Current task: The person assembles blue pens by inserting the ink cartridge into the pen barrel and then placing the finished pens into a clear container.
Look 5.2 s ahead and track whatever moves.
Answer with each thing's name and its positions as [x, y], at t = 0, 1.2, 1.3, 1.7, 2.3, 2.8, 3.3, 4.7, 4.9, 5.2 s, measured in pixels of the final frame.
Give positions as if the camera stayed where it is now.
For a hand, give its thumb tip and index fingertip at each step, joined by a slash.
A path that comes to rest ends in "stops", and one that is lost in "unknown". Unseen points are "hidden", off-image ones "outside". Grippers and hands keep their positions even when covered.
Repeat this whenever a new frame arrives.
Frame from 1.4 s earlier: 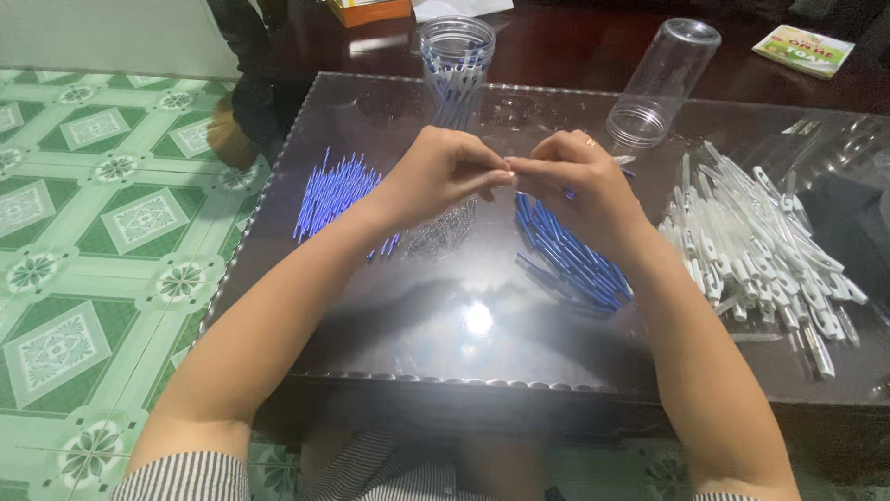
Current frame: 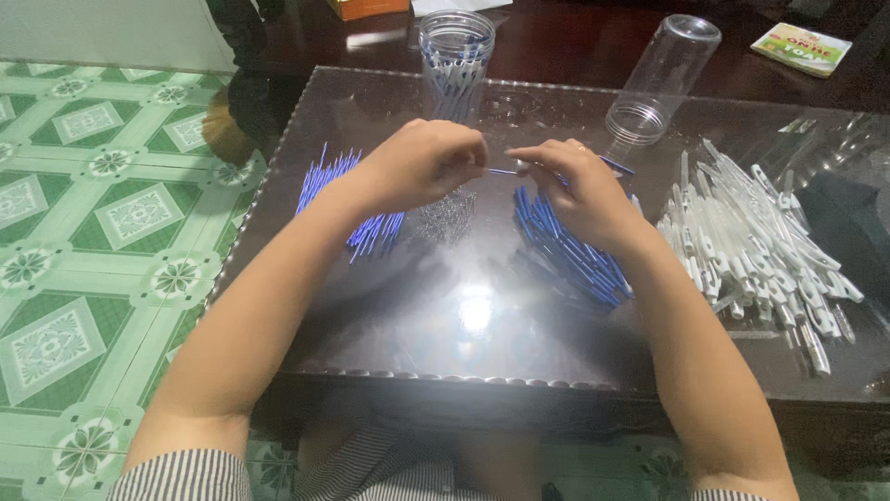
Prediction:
clear pen barrel with white clip: [528, 168] [556, 180] [563, 183] [560, 173] [581, 164] [605, 131] [569, 154] [532, 183] [529, 186] [527, 160]
thin blue ink cartridge: [502, 171] [514, 181] [519, 180] [512, 170] [531, 150] [555, 104] [508, 142] hidden hidden hidden
dark blue pen tube: hidden hidden hidden hidden hidden hidden [460, 116] hidden [473, 178] [457, 120]
left hand: [472, 169]/[489, 157] [500, 184]/[507, 171] [501, 184]/[502, 165] [526, 197]/[495, 151] [502, 243]/[511, 246] [483, 171]/[493, 116] [470, 119]/[467, 87] [508, 179]/[505, 194] [506, 185]/[495, 191] [506, 151]/[498, 159]
right hand: [531, 167]/[507, 152] [545, 189]/[515, 177] [548, 187]/[517, 170] [555, 189]/[529, 177] [575, 171]/[563, 157] [599, 133]/[586, 116] [556, 152]/[542, 147] [519, 191]/[505, 151] [522, 194]/[504, 149] [529, 194]/[523, 119]

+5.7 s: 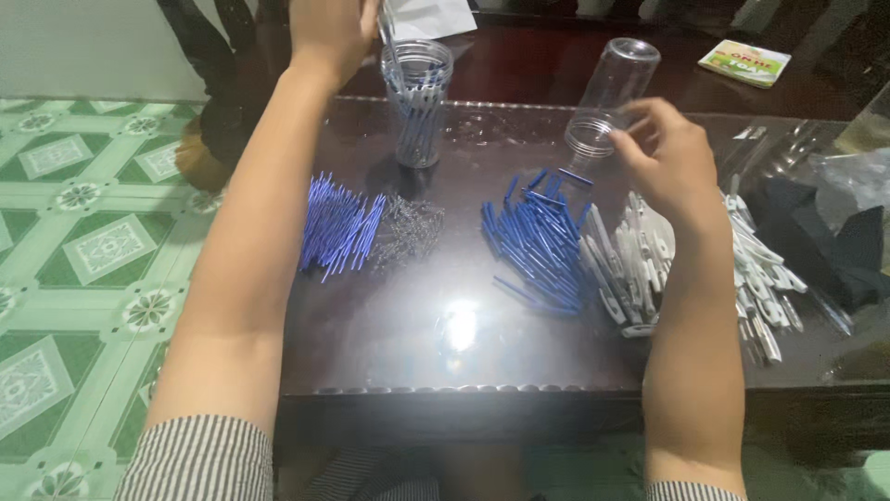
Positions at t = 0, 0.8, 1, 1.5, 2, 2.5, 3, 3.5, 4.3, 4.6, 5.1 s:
clear pen barrel with white clip: hidden [595, 183] [572, 153] [503, 164] [470, 199] [457, 211] [457, 180] [462, 183] [471, 189] [474, 191] [481, 191]
left hand: outside [359, 214]/[361, 210] [386, 242]/[396, 232] [373, 227]/[374, 226] [388, 207]/[386, 204] [410, 206]/[404, 207] [402, 197]/[388, 196] [370, 223]/[351, 207] [354, 221]/[339, 215] [350, 228]/[340, 226] [401, 206]/[415, 195]
right hand: [614, 135]/[618, 119] [615, 164]/[603, 155] [576, 168]/[576, 133] [516, 191]/[495, 147] [468, 209]/[453, 194] [459, 221]/[441, 203] [453, 198]/[446, 172] [463, 200]/[451, 171] [469, 196]/[464, 181] [475, 202]/[468, 186] [481, 201]/[457, 189]

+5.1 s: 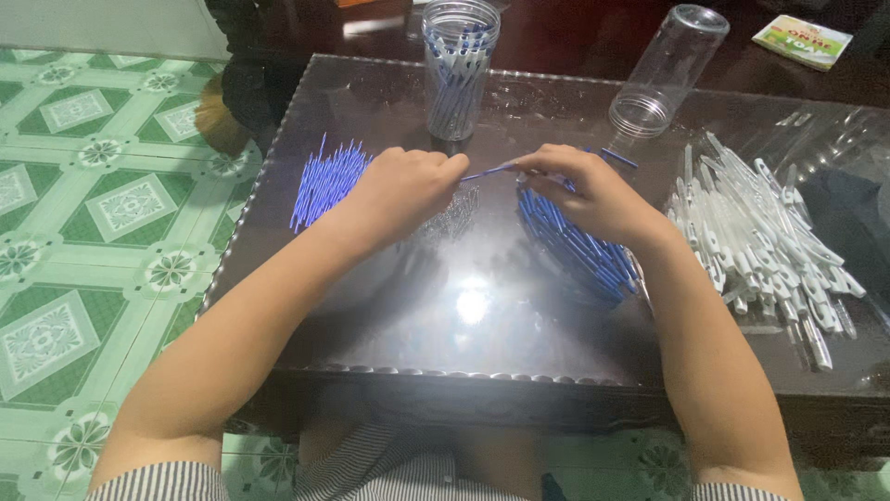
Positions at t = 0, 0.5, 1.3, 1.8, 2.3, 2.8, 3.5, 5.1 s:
clear pen barrel with white clip: [531, 170] [540, 173] [557, 166] [564, 160] [559, 155] [557, 156] [564, 155] outside
thin blue ink cartridge: [484, 174] [484, 169] [493, 151] [503, 140] [488, 144] [487, 149] [497, 144] hidden
dark blue pen tube: hidden hidden hidden [495, 246] [424, 110] [432, 123] [436, 123] hidden
left hand: [440, 181]/[456, 170] [446, 161]/[448, 161] [531, 291]/[537, 275] [470, 264]/[500, 236] [430, 113]/[436, 92] [435, 124]/[441, 106] [427, 106]/[439, 111] outside
right hand: [531, 181]/[506, 167] [536, 183]/[512, 165] [551, 173]/[532, 153] [556, 166]/[540, 147] [549, 158]/[536, 150] [548, 162]/[533, 154] [556, 158]/[540, 149] [642, 136]/[654, 119]

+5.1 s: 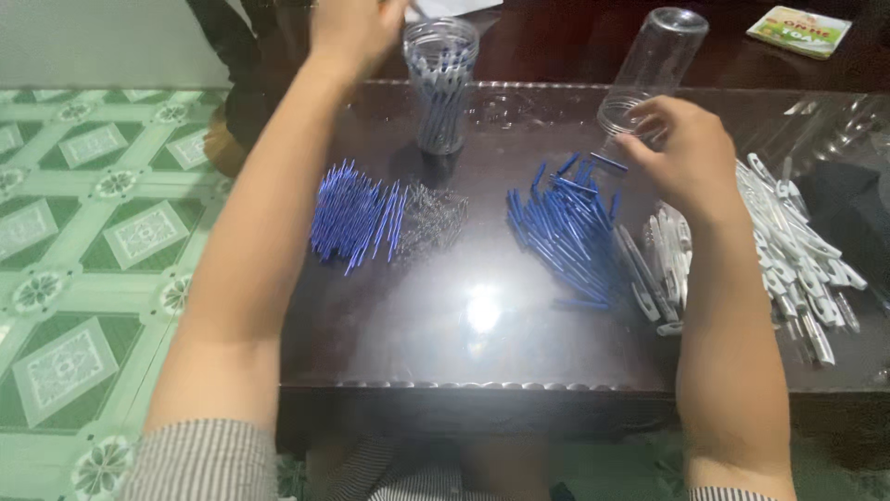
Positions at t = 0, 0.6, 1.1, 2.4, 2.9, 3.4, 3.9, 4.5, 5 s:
clear pen barrel with white clip: hidden hidden hidden [561, 116] [498, 146] [476, 164] [492, 158] [483, 183] [508, 170]
left hand: outside/[385, 7] [488, 31]/outside [474, 228]/[477, 223] [433, 222]/[437, 220] [423, 126]/[429, 131] [448, 147]/[451, 151] [391, 194]/[378, 177] [373, 200]/[363, 196] [446, 164]/[445, 163]
right hand: [618, 138]/[629, 120] [603, 154]/[614, 146] [628, 234]/[630, 224] [547, 151]/[568, 159] [514, 156]/[510, 182] [504, 183]/[489, 165] [491, 167]/[485, 189] [487, 199]/[479, 194] [505, 180]/[483, 158]

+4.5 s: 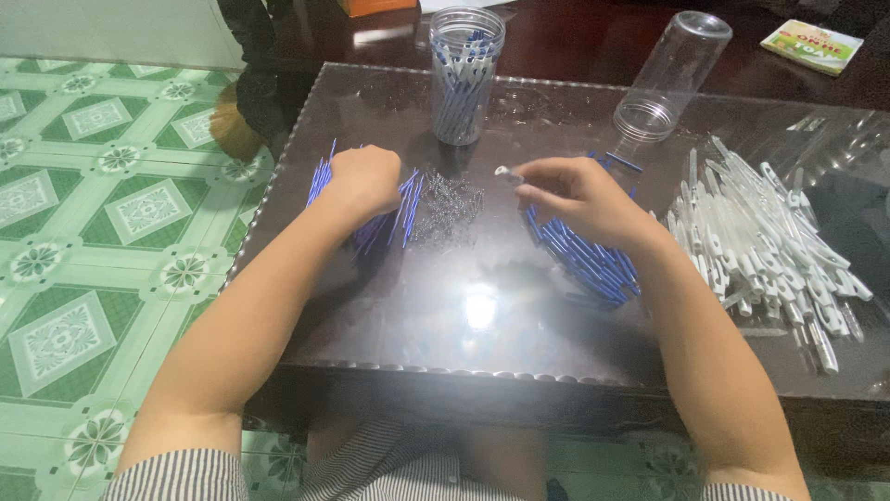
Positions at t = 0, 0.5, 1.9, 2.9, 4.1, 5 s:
clear pen barrel with white clip: [512, 177] [540, 165] [571, 165] [586, 153] [553, 183] [548, 182]
thin blue ink cartridge: hidden [494, 160] [518, 147] [533, 138] hidden hidden
dark blue pen tube: hidden hidden hidden [491, 169] [472, 183] hidden
left hand: [391, 188]/[382, 184] [475, 155]/[474, 154] [559, 312]/[587, 296] [477, 179]/[482, 168] [501, 190]/[509, 167] [500, 187]/[488, 185]
right hand: [516, 193]/[506, 187] [537, 175]/[515, 151] [559, 174]/[541, 155] [579, 167]/[557, 145] [527, 189]/[511, 162] [517, 180]/[508, 166]

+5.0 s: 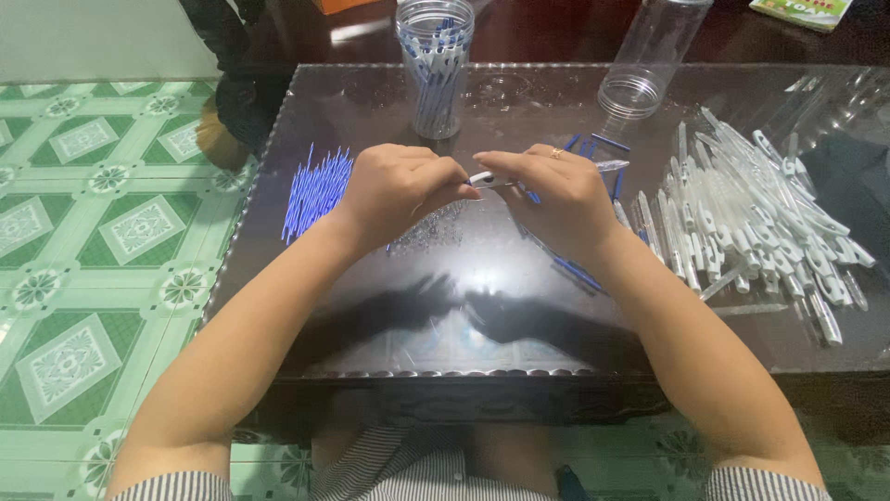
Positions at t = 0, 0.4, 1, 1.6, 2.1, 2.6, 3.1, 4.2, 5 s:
clear pen barrel with white clip: [521, 175] [495, 122] outside hidden hidden hidden hidden hidden hidden
clear pen barrel with white clip: hidden hidden hidden hidden [608, 176] [567, 136] [516, 138] [491, 101] [472, 189]
left hand: [473, 184]/[460, 183] [458, 118]/[460, 123] outside [444, 65]/[436, 39] [426, 224]/[443, 210] [432, 221]/[437, 209] [421, 204]/[432, 195] [421, 166]/[426, 161] [450, 186]/[457, 183]
right hand: [489, 176]/[476, 162] [490, 166]/[502, 111] [689, 65]/[699, 54] [643, 198]/[648, 212] [635, 136]/[620, 127] [589, 131]/[580, 109] [509, 172]/[499, 131] [505, 123]/[502, 107] [491, 188]/[468, 174]

